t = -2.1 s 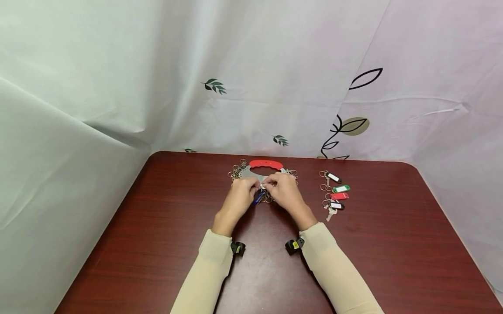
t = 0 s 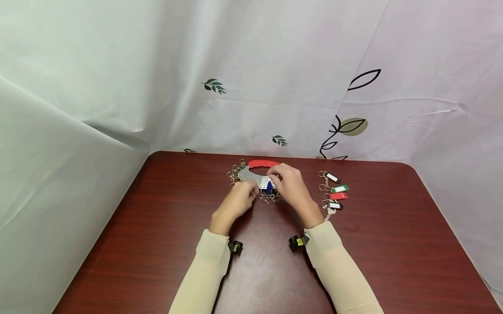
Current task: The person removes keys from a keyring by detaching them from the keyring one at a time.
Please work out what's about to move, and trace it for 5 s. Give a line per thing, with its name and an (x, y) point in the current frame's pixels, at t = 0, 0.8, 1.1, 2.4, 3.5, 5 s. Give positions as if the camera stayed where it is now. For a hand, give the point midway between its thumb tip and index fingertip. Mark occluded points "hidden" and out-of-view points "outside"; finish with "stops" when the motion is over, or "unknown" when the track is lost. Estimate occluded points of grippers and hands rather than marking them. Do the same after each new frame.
key with blue tag: (270, 186) (277, 180) (291, 175) (342, 216) hidden (334, 217)
left hand: (251, 195) (233, 183) (239, 180) (230, 205) (233, 203) (241, 202)
right hand: (265, 175) (274, 168) (290, 163) (346, 211) (320, 212) (268, 195)

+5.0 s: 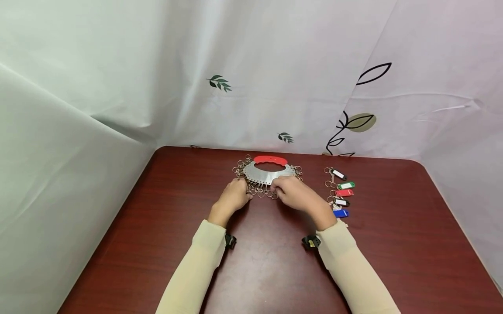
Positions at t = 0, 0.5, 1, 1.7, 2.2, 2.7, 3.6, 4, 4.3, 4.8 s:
left hand: (245, 197) (244, 195) (245, 193) (249, 190) (251, 189) (252, 190) (251, 191) (251, 191) (252, 189) (254, 182)
right hand: (272, 191) (264, 189) (255, 193) (253, 191) (254, 187) (256, 186) stops

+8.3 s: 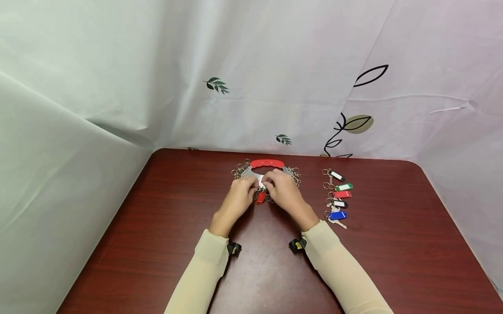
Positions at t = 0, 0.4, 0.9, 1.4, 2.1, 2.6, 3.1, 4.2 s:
key with red tag: (261, 195) (262, 195) (260, 198) (260, 199) (262, 196) (269, 187) (276, 181) hidden
left hand: (252, 190) (252, 190) (253, 189) (252, 189) (254, 193) (249, 194) (245, 198) unknown
right hand: (260, 184) (261, 184) (258, 187) (259, 187) (263, 183) (267, 174) (275, 166) unknown

